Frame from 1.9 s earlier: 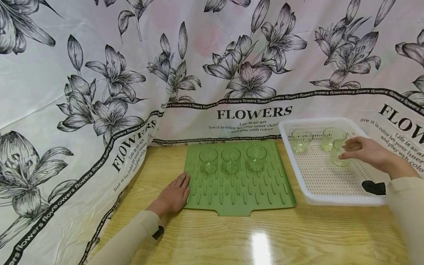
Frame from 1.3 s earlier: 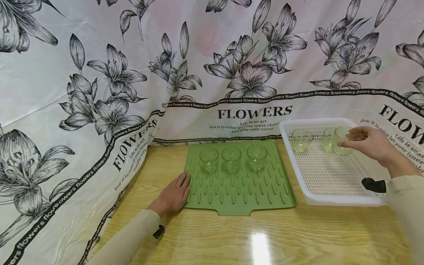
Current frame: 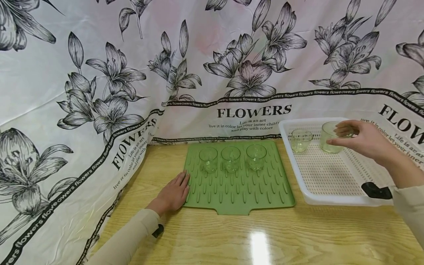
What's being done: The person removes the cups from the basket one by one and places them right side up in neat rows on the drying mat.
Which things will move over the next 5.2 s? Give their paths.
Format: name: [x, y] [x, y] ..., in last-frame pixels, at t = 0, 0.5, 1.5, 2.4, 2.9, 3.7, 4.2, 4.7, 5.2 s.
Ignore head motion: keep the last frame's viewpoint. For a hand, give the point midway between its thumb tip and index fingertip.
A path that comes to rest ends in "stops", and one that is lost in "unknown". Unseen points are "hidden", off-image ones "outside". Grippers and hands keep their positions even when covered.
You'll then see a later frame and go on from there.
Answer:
clear green glass cup: [332, 137] [325, 140] [306, 145] [281, 146] [265, 145] [245, 149] [234, 154] [225, 157] [217, 162]
right hand: [333, 134] [324, 138] [306, 143] [280, 144] [265, 141] [244, 148] [234, 153] [225, 156] [217, 160]

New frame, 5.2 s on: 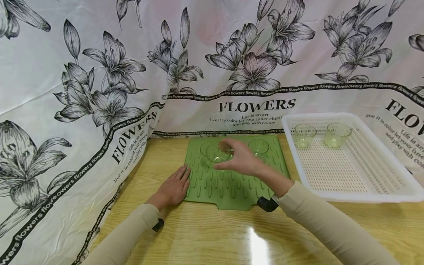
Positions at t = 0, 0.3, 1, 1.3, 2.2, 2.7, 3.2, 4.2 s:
clear green glass cup: [219, 158] [215, 162] [209, 172] stops
right hand: [219, 156] [215, 159] [211, 167] [210, 170] [209, 170] [212, 169] [223, 170] [242, 164]

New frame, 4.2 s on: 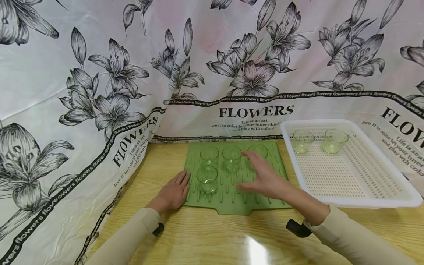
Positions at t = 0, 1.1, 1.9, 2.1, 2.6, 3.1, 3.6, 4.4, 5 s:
right hand: [242, 168] [281, 146] [304, 132] [307, 130] [310, 128] [307, 129] [306, 132] [305, 137] [305, 137]

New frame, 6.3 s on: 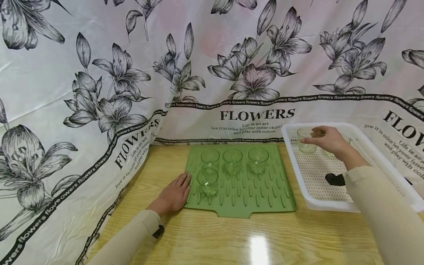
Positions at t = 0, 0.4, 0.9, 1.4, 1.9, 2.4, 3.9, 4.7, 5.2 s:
clear green glass cup: [307, 140] [307, 138] [308, 137] [308, 138] [305, 137] [299, 138] [279, 150] [265, 158] [258, 162]
right hand: [308, 134] [308, 132] [309, 131] [309, 131] [306, 131] [299, 132] [280, 145] [266, 155] [260, 159]

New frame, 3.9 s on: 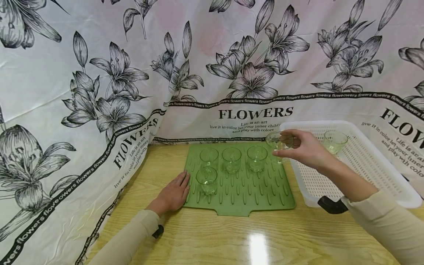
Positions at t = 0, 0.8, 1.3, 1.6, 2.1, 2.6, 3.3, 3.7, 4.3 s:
clear green glass cup: [278, 148] [264, 156] [258, 160] [253, 163] [247, 168] [242, 175] [236, 180] stops
right hand: [279, 143] [265, 153] [259, 157] [255, 159] [248, 164] [242, 171] [237, 177] stops

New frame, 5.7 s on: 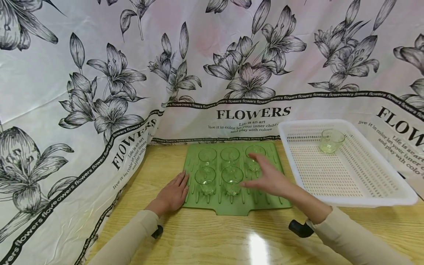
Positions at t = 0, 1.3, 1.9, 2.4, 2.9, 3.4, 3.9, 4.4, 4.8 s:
right hand: [247, 167] [281, 154] [307, 141] [327, 133] [335, 130] [338, 130] unknown

